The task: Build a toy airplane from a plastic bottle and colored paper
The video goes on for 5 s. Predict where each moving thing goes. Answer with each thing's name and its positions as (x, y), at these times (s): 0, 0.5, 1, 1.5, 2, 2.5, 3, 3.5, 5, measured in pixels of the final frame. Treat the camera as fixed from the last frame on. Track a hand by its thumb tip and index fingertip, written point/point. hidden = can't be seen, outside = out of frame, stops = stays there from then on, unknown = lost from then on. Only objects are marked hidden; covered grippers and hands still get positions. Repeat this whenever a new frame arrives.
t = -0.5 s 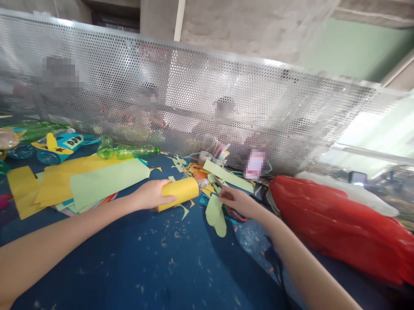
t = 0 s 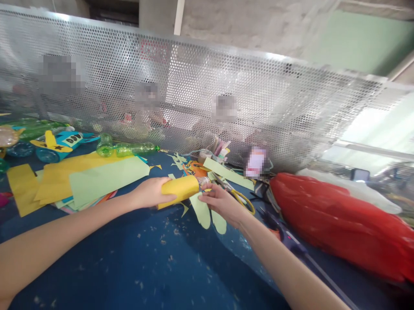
plastic bottle wrapped in yellow paper: (179, 190) (180, 189) (181, 189) (183, 187) (183, 188) (183, 188) (183, 193) (180, 214) (190, 186)
light green rounded paper wing: (201, 210) (202, 208) (202, 209) (202, 209) (200, 211) (202, 209) (206, 198) (204, 192) (174, 164)
left hand: (176, 196)/(173, 180) (177, 197)/(174, 178) (178, 198)/(176, 181) (177, 200)/(177, 176) (177, 200)/(177, 177) (177, 200)/(176, 177) (182, 189)/(180, 179) (184, 197)/(187, 193) (171, 186)/(176, 176)
right hand: (200, 195)/(203, 190) (199, 191)/(209, 192) (199, 191)/(210, 192) (198, 192)/(206, 195) (197, 195)/(198, 197) (198, 193)/(196, 197) (201, 189)/(199, 190) (212, 178)/(199, 191) (211, 185)/(211, 173)

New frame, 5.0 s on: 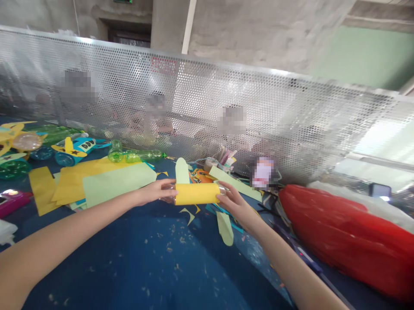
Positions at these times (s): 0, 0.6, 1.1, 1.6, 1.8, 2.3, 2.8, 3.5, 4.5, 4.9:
dark blue hot glue gun: (292, 245) (292, 245) (292, 245) (294, 253) (293, 248) (249, 213) (211, 222) (200, 226) (204, 223) (199, 225)
light green rounded paper wing: (182, 171) (178, 178) (177, 177) (178, 176) (178, 173) (176, 176) (177, 179) (178, 181) (176, 177) (176, 178)
left hand: (179, 193)/(183, 183) (177, 192)/(175, 183) (177, 191)/(175, 182) (177, 195)/(176, 184) (177, 194)/(175, 183) (177, 185)/(180, 183) stops
right hand: (218, 194)/(218, 182) (229, 219)/(226, 219) (259, 224)/(261, 229) (287, 256)/(306, 280) (296, 260)/(299, 274) (232, 217)/(230, 214) (206, 227)/(201, 226) (197, 234)/(199, 237) (199, 229)/(201, 232) (194, 234)/(197, 238)

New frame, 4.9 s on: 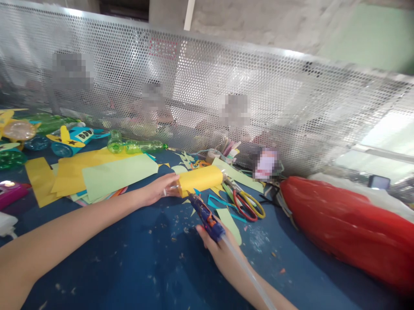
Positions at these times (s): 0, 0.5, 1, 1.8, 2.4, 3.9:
dark blue hot glue gun: (208, 219) (216, 214) (206, 220) (208, 219) (212, 218) (284, 229)
right hand: (198, 225)/(201, 229) (206, 219)/(210, 231) (198, 226)/(203, 235) (199, 225)/(206, 238) (202, 222)/(212, 244) (259, 220)/(273, 232)

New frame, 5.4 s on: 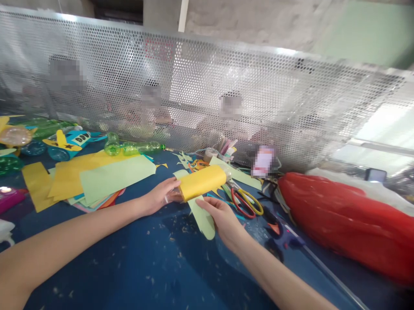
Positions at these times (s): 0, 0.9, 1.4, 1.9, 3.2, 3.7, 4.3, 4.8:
left hand: (182, 182)/(188, 182) (185, 185)/(188, 185) (185, 189)/(188, 185) (186, 192)/(191, 184) stops
right hand: (196, 200)/(197, 205) (196, 199)/(197, 204) (196, 200)/(195, 204) (196, 203)/(194, 206) (200, 201)/(194, 205) (195, 205)/(198, 210) (194, 207)/(194, 208) (193, 209)/(191, 208)

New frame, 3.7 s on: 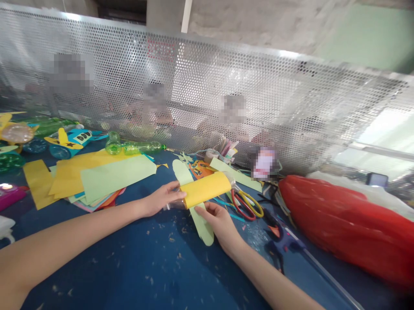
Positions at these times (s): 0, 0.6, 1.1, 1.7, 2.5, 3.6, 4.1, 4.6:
plastic bottle wrapped in yellow paper: (205, 189) (204, 189) (206, 190) (205, 190) (205, 189) (205, 192) (187, 180) (184, 174)
light green rounded paper wing: (182, 172) (182, 174) (183, 173) (182, 172) (182, 173) (183, 173) (174, 161) (173, 158)
light green rounded paper wing: (202, 226) (202, 225) (204, 226) (203, 226) (202, 225) (202, 227) (176, 206) (172, 192)
right hand: (195, 206)/(198, 211) (195, 207)/(195, 209) (193, 209)/(191, 209) (194, 207)/(191, 211) (199, 203)/(193, 206) (233, 185)/(234, 177) (218, 199)/(216, 188) (214, 202)/(210, 203)

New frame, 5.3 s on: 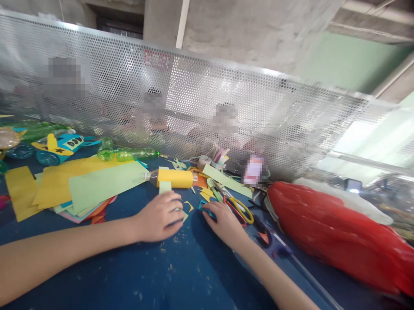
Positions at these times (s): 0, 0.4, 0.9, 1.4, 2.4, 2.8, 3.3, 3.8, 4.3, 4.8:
long light green paper strip: (228, 182) (228, 182) (228, 182) (228, 182) (228, 166) (222, 159) (215, 162) (213, 176) (219, 162) (221, 160)
left hand: (180, 221)/(186, 214) (184, 235)/(188, 223) (182, 234)/(185, 226) stops
right hand: (205, 211)/(200, 210) (210, 197)/(204, 191) (198, 191)/(199, 184) (201, 189)/(203, 189) (229, 162)/(227, 159) (222, 165)/(220, 158) (213, 169)/(210, 160) (209, 173)/(207, 165) (218, 170)/(216, 161) (220, 168)/(219, 159)

